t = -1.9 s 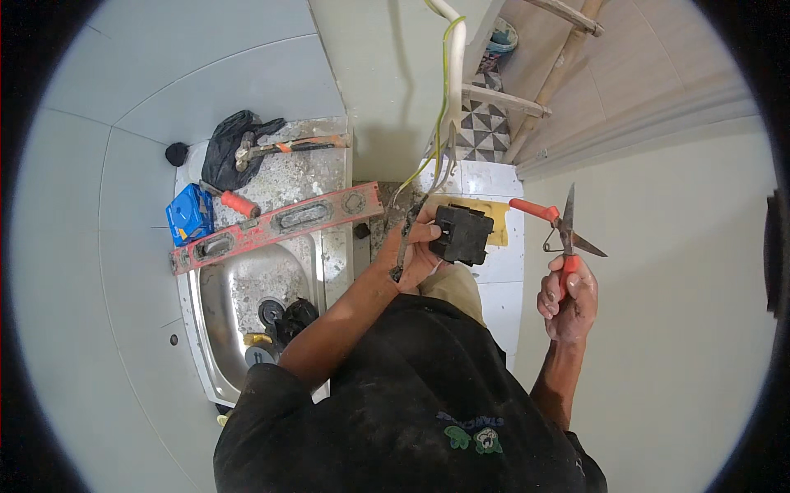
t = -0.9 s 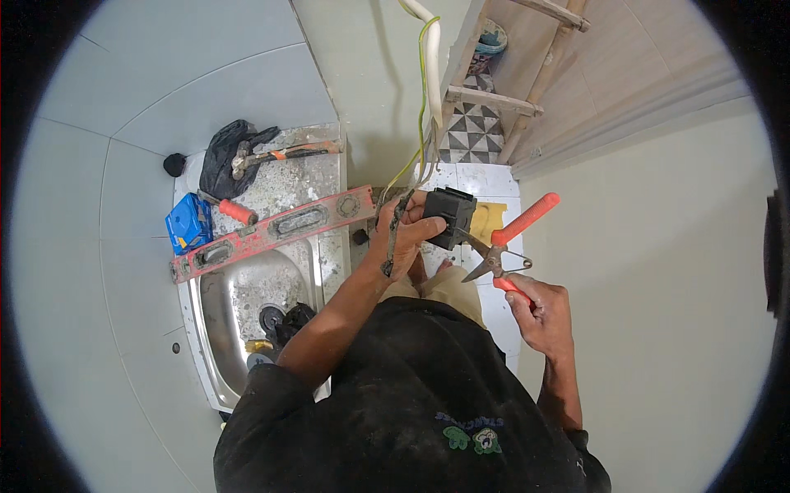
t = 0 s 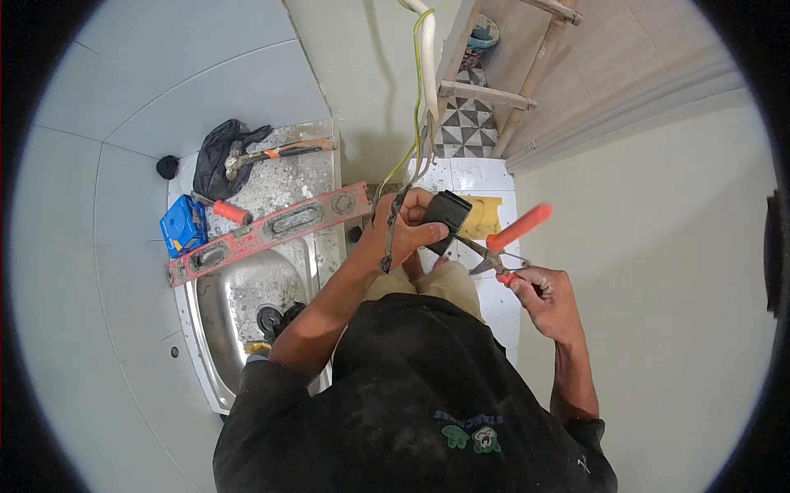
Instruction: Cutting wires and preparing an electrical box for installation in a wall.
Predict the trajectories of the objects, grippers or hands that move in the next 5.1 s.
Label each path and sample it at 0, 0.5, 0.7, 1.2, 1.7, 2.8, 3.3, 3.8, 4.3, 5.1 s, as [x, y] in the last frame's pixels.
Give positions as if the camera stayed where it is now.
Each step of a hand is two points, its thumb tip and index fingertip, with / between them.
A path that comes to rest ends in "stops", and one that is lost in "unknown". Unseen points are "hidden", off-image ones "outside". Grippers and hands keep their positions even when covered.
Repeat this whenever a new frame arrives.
black plastic electrical box: [446, 219] [442, 225] [439, 224] [433, 225] [433, 218] [427, 219] [424, 221] [425, 223] [422, 214] [424, 222]
red-handled snips: [492, 259] [492, 258] [486, 262] [477, 258] [478, 254] [472, 253] [472, 248] [470, 253] [473, 240] [473, 253]
left hand: [442, 231]/[444, 213] [439, 237]/[439, 224] [436, 233]/[435, 222] [430, 228]/[431, 216] [433, 226]/[435, 212] [426, 220]/[428, 211] [426, 225]/[429, 212] [425, 226]/[422, 215] [423, 211]/[423, 208] [428, 227]/[429, 215]
right hand: [513, 285]/[512, 284] [525, 274]/[527, 266] [524, 284]/[516, 296] [510, 274]/[509, 259] [526, 271]/[511, 282] [508, 272]/[502, 258] [504, 279]/[496, 264] [509, 270]/[502, 267] [505, 280]/[497, 266] [515, 268]/[511, 260]

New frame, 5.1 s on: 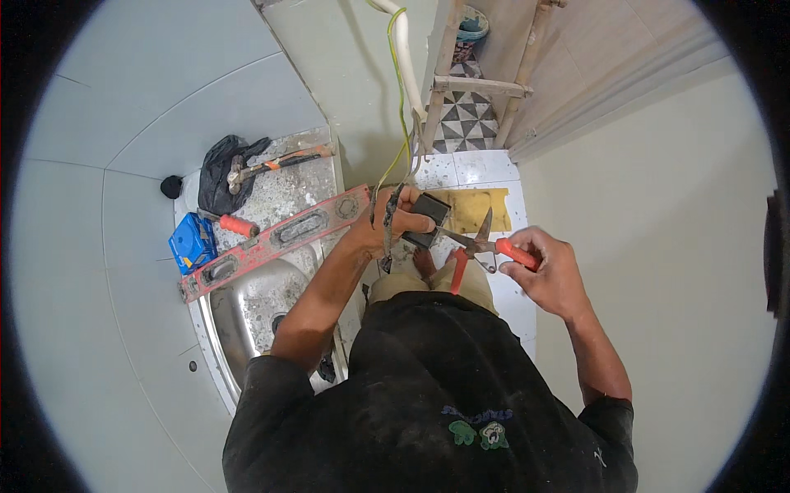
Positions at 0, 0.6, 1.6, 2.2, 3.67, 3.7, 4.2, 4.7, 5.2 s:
black plastic electrical box: [427, 219] [426, 219] [430, 194] [422, 202] [440, 216] [441, 216] [423, 196] [430, 195] [426, 171]
red-handled snips: [478, 246] [478, 242] [477, 296] [499, 252] [473, 251] [471, 249] [457, 239] [456, 232] [448, 224]
left hand: [431, 224]/[432, 212] [427, 225]/[424, 210] [422, 193]/[420, 193] [420, 196]/[410, 187] [450, 205]/[437, 189] [450, 202]/[438, 189] [437, 198]/[419, 173] [418, 174]/[432, 174] [404, 154]/[414, 153]
right hand: [521, 258]/[516, 251] [511, 253]/[505, 240] [484, 315]/[479, 309] [509, 292]/[487, 261] [478, 276]/[471, 275] [477, 275]/[471, 272] [460, 263]/[458, 256] [478, 260]/[478, 244] [459, 249]/[453, 228]

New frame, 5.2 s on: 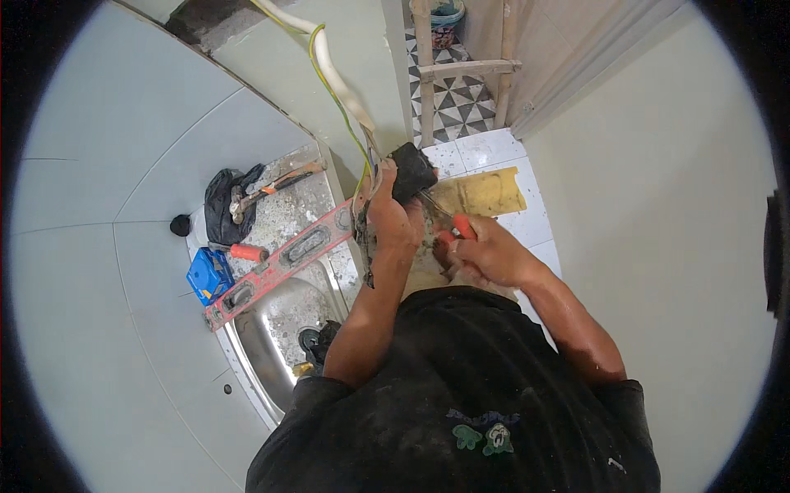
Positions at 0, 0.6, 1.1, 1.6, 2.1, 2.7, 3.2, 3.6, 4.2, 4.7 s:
black plastic electrical box: [411, 171] [424, 171] [428, 178] [425, 172] [407, 170] [436, 191] [436, 188] [443, 187] [434, 188] [310, 252]
red-handled snips: [444, 221] [449, 220] [455, 216] [441, 218] [447, 224] [470, 175] [465, 170] [462, 172] [454, 172] [318, 208]
left hand: [385, 160]/[397, 155] [404, 157]/[417, 155] [423, 167]/[418, 166] [397, 163]/[415, 155] [381, 158]/[395, 153] [415, 168]/[437, 168] [403, 174]/[431, 170] [415, 195]/[431, 188] [423, 202]/[426, 195] [305, 256]/[315, 262]
right hand: [459, 244]/[450, 224] [449, 249]/[439, 237] [455, 240]/[452, 218] [444, 240]/[432, 229] [458, 249]/[441, 238] [457, 216]/[462, 164] [443, 209]/[461, 162] [448, 210]/[468, 162] [444, 205]/[460, 165] [357, 210]/[350, 190]

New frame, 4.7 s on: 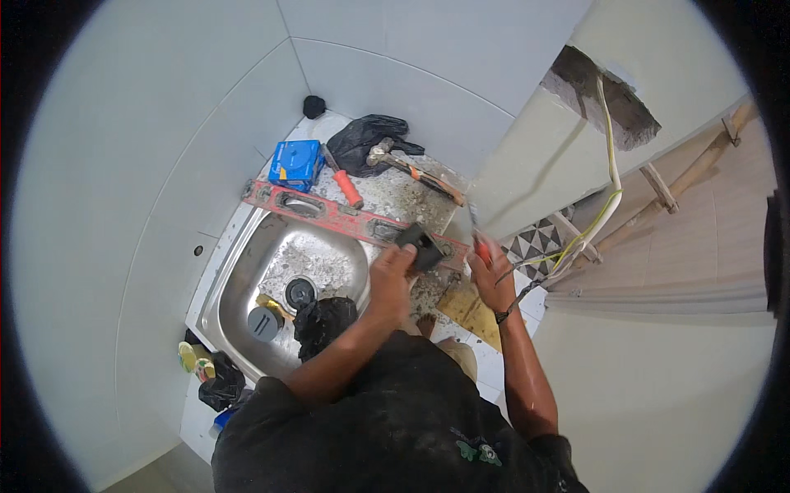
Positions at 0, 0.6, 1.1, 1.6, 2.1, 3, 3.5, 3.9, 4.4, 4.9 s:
black plastic electrical box: [420, 248] [393, 232] [456, 248] [455, 273] [467, 280] [482, 279] [502, 274] [519, 271] [527, 267] [533, 266]
red-handled snips: [479, 237] [414, 210] stops
white electrical cable with taped wires: [599, 221] [599, 221] [599, 221] [593, 218] [586, 218] [573, 213] [574, 209] [594, 215] stops
left hand: [413, 246]/[415, 257] [384, 234]/[372, 240] [450, 244]/[442, 252] [449, 268]/[447, 274] [462, 269]/[452, 268] [490, 271]/[468, 261] [520, 274]/[511, 260] [525, 268]/[528, 258] [535, 254]/[543, 253] [532, 237]/[548, 250]
right hand: [469, 256]/[476, 240] [429, 221]/[435, 204] [568, 251]/[572, 214] [548, 254]/[554, 235] [537, 265]/[534, 255] [530, 255]/[531, 246] [531, 255]/[534, 259] [543, 253]/[547, 267] [573, 246]/[567, 246] [568, 243]/[566, 236]

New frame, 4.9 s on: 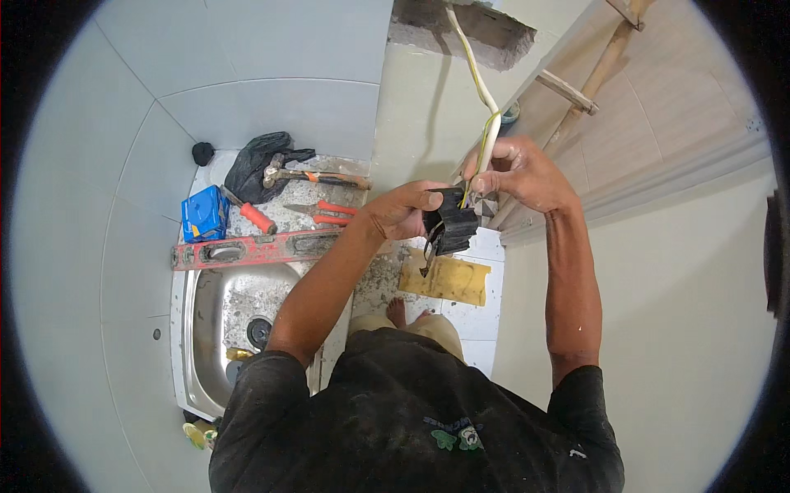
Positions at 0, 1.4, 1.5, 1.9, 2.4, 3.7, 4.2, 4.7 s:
black plastic electrical box: [451, 221] [465, 183] [464, 180] [458, 170] [443, 163] [461, 158] [456, 155] [420, 153]
white electrical cable with taped wires: [488, 145] [486, 148] [487, 144] [469, 145] [446, 150] [442, 167] [437, 154] [400, 139]
left hand: [434, 193]/[463, 198] [466, 188]/[471, 167] [466, 184]/[470, 162] [451, 152]/[468, 146] [435, 124]/[453, 149] [423, 190]/[416, 180] [405, 180]/[396, 166] [366, 163]/[363, 153]
right hand: [472, 184]/[469, 179] [488, 143]/[482, 146] [490, 133]/[483, 137] [472, 114]/[464, 115] [453, 121]/[448, 119] [443, 180]/[477, 137] [451, 165]/[461, 141] [409, 161]/[418, 144]

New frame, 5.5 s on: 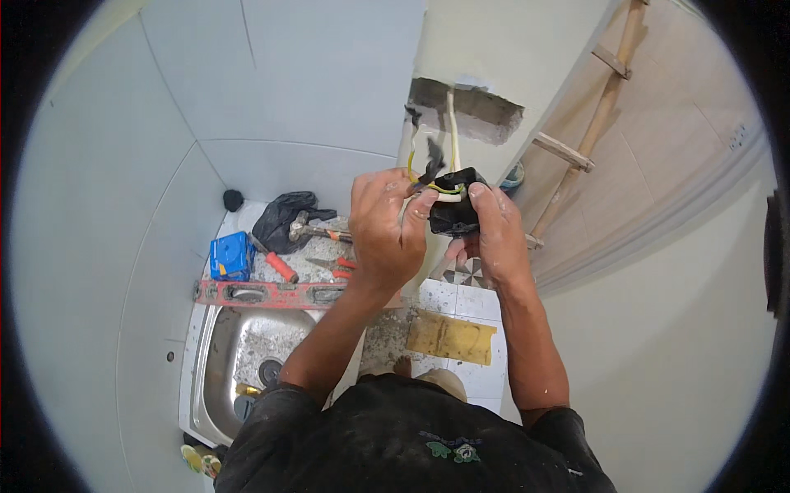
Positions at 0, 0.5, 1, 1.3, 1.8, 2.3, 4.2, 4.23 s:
black plastic electrical box: [457, 203] [492, 177] [455, 152] [441, 146] [454, 137] [446, 127] [432, 112] [431, 112]
white electrical cable with taped wires: [442, 196] [476, 187] [438, 163] [423, 154] [410, 105] [437, 41] [384, 89] [382, 86]
left hand: [426, 195]/[414, 190] [464, 187]/[452, 180] [405, 141]/[411, 142] [391, 124]/[401, 124] [443, 113]/[401, 90] [456, 52]/[425, 34] [424, 121]/[419, 114] [420, 118]/[415, 113]
right hand: [480, 184]/[462, 199] [501, 145]/[493, 180] [478, 127]/[470, 165] [469, 127]/[469, 154] [474, 128]/[464, 150] [464, 117]/[461, 133] [447, 117]/[461, 115] [445, 117]/[459, 117]

